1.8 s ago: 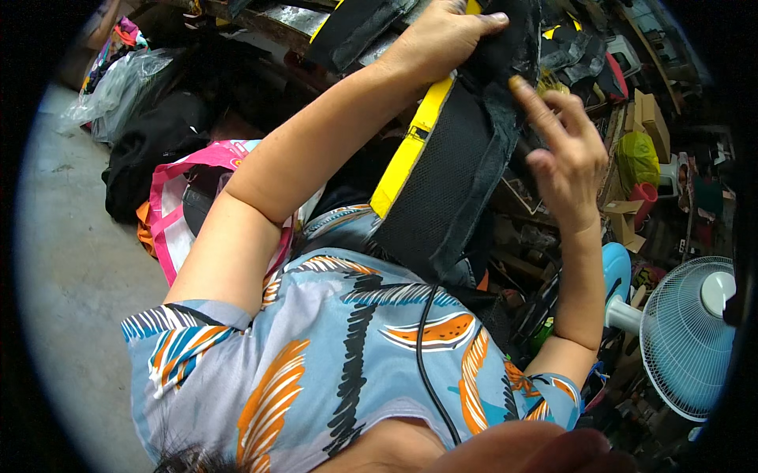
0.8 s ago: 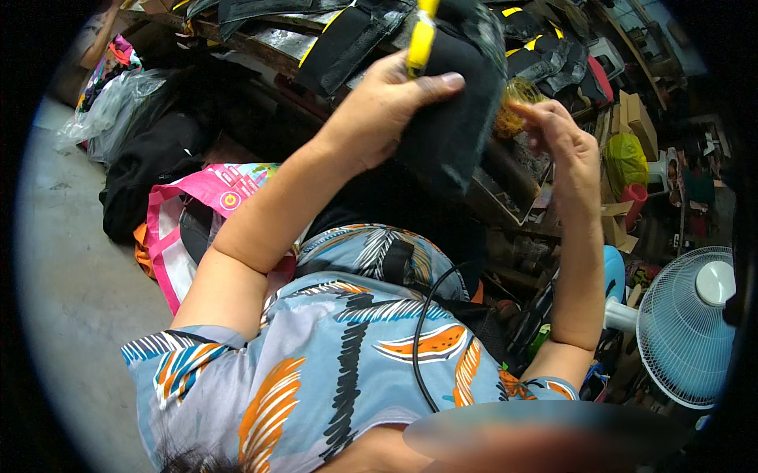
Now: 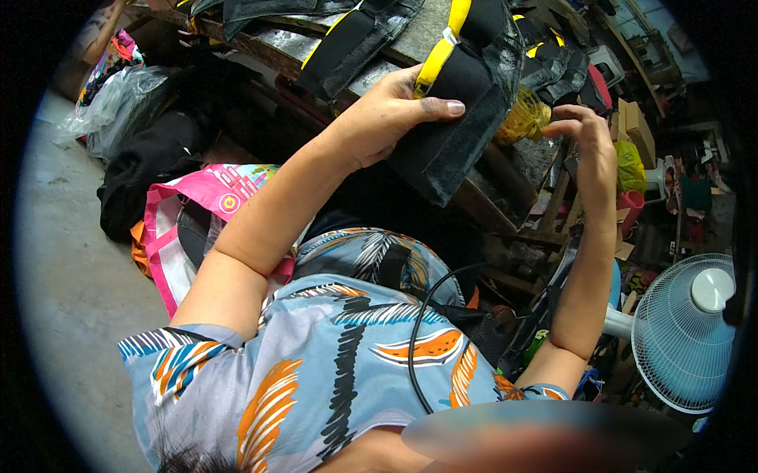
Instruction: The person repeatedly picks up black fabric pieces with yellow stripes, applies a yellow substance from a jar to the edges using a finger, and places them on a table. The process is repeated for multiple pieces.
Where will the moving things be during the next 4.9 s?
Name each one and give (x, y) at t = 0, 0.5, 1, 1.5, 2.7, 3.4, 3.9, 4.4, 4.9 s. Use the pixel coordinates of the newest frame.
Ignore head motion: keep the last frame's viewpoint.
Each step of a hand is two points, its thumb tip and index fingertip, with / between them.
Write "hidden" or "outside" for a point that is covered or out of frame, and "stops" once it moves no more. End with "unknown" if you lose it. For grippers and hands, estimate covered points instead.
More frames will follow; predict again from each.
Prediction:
black fabric piece with yellow stripe: (482, 57) (489, 69) (486, 69) (478, 62) (486, 52) (470, 32) outside (450, 49) (435, 58)
left hand: (465, 112)/(465, 88) (475, 116)/(475, 92) (481, 107)/(480, 91) (466, 94)/(470, 79) (479, 71)/(488, 60) (463, 85)/(465, 70) (287, 24)/outside (413, 82)/(418, 48) outside
right hand: (594, 120)/(553, 118) (617, 156)/(526, 113) (583, 184)/(514, 114) (533, 143)/(532, 112) (544, 221)/(494, 132) (494, 190)/(492, 111) (568, 134)/(577, 121) stops

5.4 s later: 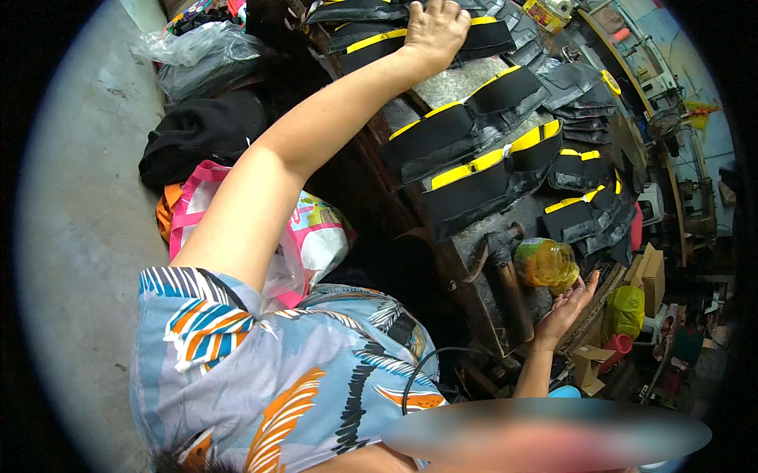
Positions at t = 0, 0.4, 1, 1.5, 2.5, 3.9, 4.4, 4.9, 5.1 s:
black fabric piece with yellow stripe: (509, 175) (509, 175) (495, 136) (467, 113) stops
black fabric piece with yellow stripe: (471, 122) (477, 103) (495, 44) (495, 44) (495, 44) (495, 44) (495, 44) (495, 44) hidden
black fabric piece with yellow stripe: hidden hidden hidden hidden (565, 93) (520, 268) (497, 285) (489, 303) (489, 300)
left hand: (458, 25)/(463, 12) (477, 90)/(478, 66) (493, 122)/(492, 99) (554, 114)/(567, 86) outside (572, 193)/(575, 181) (543, 249)/(546, 225) (542, 275)/(551, 248) (541, 267)/(547, 246)
right hand: (583, 288)/(597, 272) (583, 287)/(596, 271) (582, 287)/(595, 271) (579, 285)/(595, 269) (577, 280)/(597, 269) (546, 283)/(606, 234) (587, 279)/(601, 237) (596, 294)/(585, 244) (594, 308)/(568, 257)

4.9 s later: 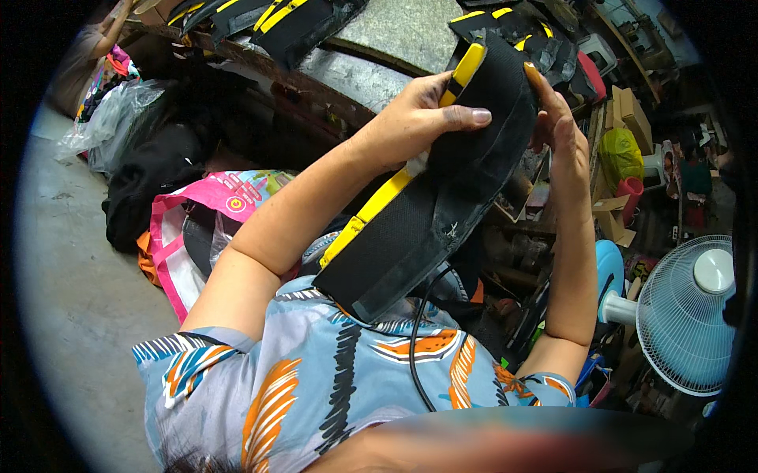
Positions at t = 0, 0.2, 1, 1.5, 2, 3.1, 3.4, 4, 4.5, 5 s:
black fabric piece with yellow stripe: (452, 183) (452, 181) (433, 189) (434, 194) (434, 196) (437, 165) (415, 132) (440, 111) (458, 101) (464, 82)
left hand: (490, 121)/(491, 97) (485, 115)/(486, 96) (465, 119)/(470, 101) (470, 130)/(472, 109) (479, 133)/(480, 109) (450, 84)/(455, 58) (415, 47)/(416, 18) (437, 37)/(446, 36) (459, 15)/(475, 11) (442, 1)/outside
right hand: (569, 120)/(529, 78) (576, 136)/(519, 101) (578, 145)/(538, 110) (561, 149)/(531, 114) (564, 157)/(522, 115) (484, 193)/(477, 112) (556, 102)/(538, 92) (561, 108)/(540, 103) (580, 161)/(485, 136) (509, 136)/(498, 106)

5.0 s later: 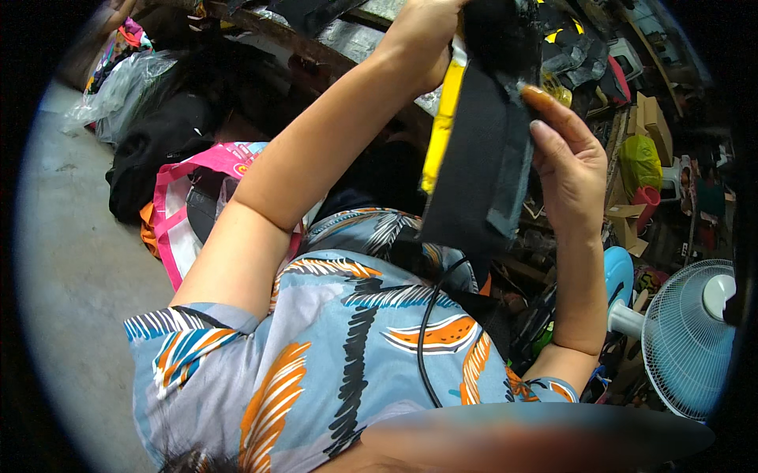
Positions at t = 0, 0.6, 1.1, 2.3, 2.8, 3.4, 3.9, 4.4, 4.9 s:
black fabric piece with yellow stripe: (495, 65) (519, 41) (507, 37) (499, 6) (497, 17) (502, 24) (497, 7) (504, 20) outside
left hand: outside (501, 99)/(501, 83) (489, 91)/(487, 79) (473, 66)/(478, 32) (480, 61)/(486, 41) (478, 65)/(486, 45) (467, 58)/(479, 35) (469, 76)/(475, 39) (378, 42)/(382, 12)
right hand: (540, 125)/(530, 94) (606, 123)/(548, 70) (539, 154)/(540, 88) (565, 98)/(574, 84) (588, 178)/(502, 101) (548, 184)/(493, 115) (506, 217)/(500, 122) (543, 168)/(523, 98) (600, 133)/(585, 119)

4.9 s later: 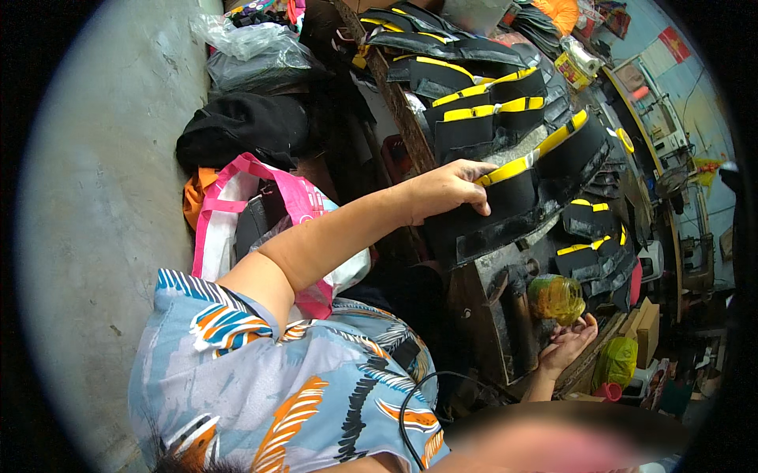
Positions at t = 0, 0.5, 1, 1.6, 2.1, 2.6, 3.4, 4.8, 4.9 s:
black fabric piece with yellow stripe: (539, 183) (532, 91) (563, 120) (514, 162) (509, 142) (511, 162) stops
left hand: (487, 202)/(499, 172) (516, 103)/(525, 88) (516, 119)/(527, 109) (514, 137)/(529, 111) (495, 133)/(520, 129) (576, 133)/(575, 125) (562, 156)/(564, 134) (629, 57)/(626, 43) (621, 53)/(620, 39)
right hand: (593, 328)/(588, 314) (593, 330)/(586, 311) (591, 331)/(585, 313) (596, 323)/(590, 306) (587, 312)/(589, 299) (591, 306)/(599, 294) (590, 306)/(599, 295) (594, 309)/(603, 298) (594, 310)/(604, 299)

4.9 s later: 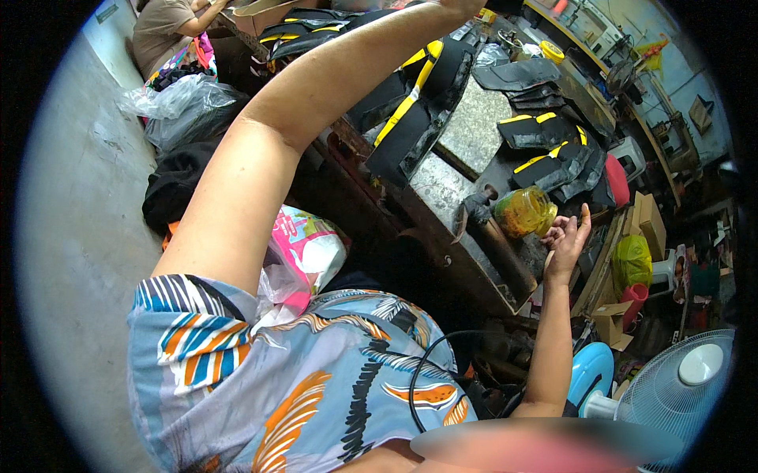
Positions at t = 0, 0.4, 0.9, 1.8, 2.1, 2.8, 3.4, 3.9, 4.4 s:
black fabric piece with yellow stripe: hidden hidden (605, 266) (601, 369) (595, 376) (573, 311) (549, 284) (462, 226) (454, 237)
left hand: outside outside (516, 254)/(563, 245) (424, 128)/(429, 101) (435, 128)/(436, 89) (550, 229)/(548, 171) (541, 270)/(547, 241) (454, 178)/(465, 173) (453, 197)/(465, 183)
right hand: (576, 217)/(583, 204) (601, 226)/(621, 213) unknown

